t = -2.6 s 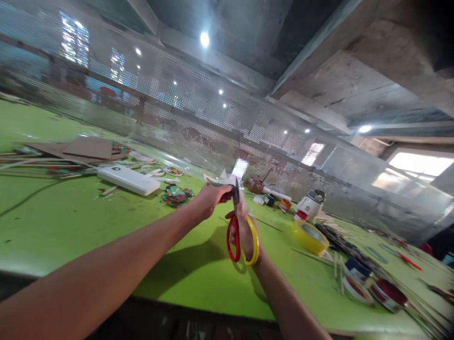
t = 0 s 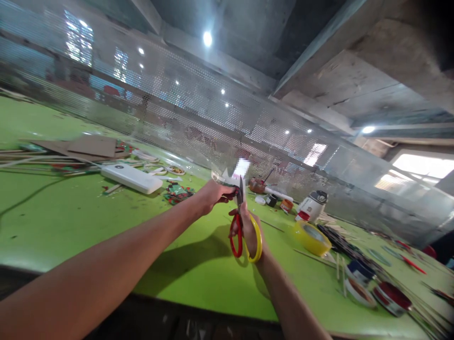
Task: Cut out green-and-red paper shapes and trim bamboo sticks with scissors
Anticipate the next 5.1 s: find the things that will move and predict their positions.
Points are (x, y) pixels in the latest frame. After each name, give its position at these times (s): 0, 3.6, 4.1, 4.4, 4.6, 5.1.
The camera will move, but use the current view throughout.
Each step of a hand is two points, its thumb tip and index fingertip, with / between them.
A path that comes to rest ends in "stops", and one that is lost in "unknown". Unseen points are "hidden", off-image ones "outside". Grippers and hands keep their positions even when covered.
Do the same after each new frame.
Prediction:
left hand: (236, 191)/(237, 192) (227, 181)/(228, 183) (228, 182)/(230, 185) (228, 182)/(230, 185) (227, 183)/(230, 185) (228, 186)/(230, 189)

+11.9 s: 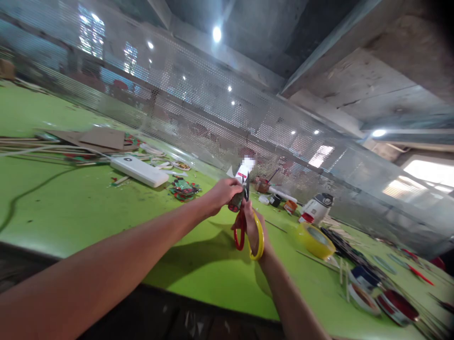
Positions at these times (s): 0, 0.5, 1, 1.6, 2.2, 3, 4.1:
green-and-red paper shape with white margin: (237, 198) (240, 200) (240, 201) (240, 202) (241, 204) (237, 199) (223, 192)

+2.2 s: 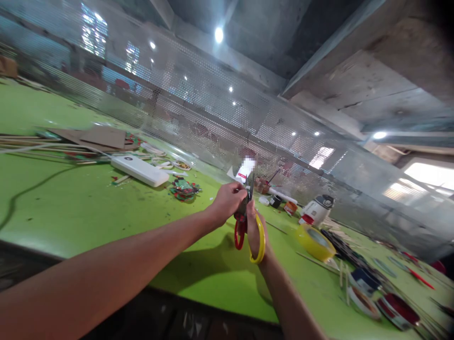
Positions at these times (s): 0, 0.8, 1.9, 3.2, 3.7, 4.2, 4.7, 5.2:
green-and-red paper shape with white margin: (241, 205) (237, 200) (223, 193) (244, 188) (233, 186) stops
left hand: (245, 195)/(245, 197) (245, 191)/(244, 192) (238, 189)/(235, 193) (258, 195)/(253, 185) (251, 188)/(243, 193) stops
right hand: (249, 202)/(242, 219) (253, 203)/(241, 227) (244, 206)/(234, 218) (260, 199)/(242, 207) (253, 203)/(235, 210) (251, 202)/(234, 208) (253, 201)/(237, 211) (247, 204)/(236, 211)

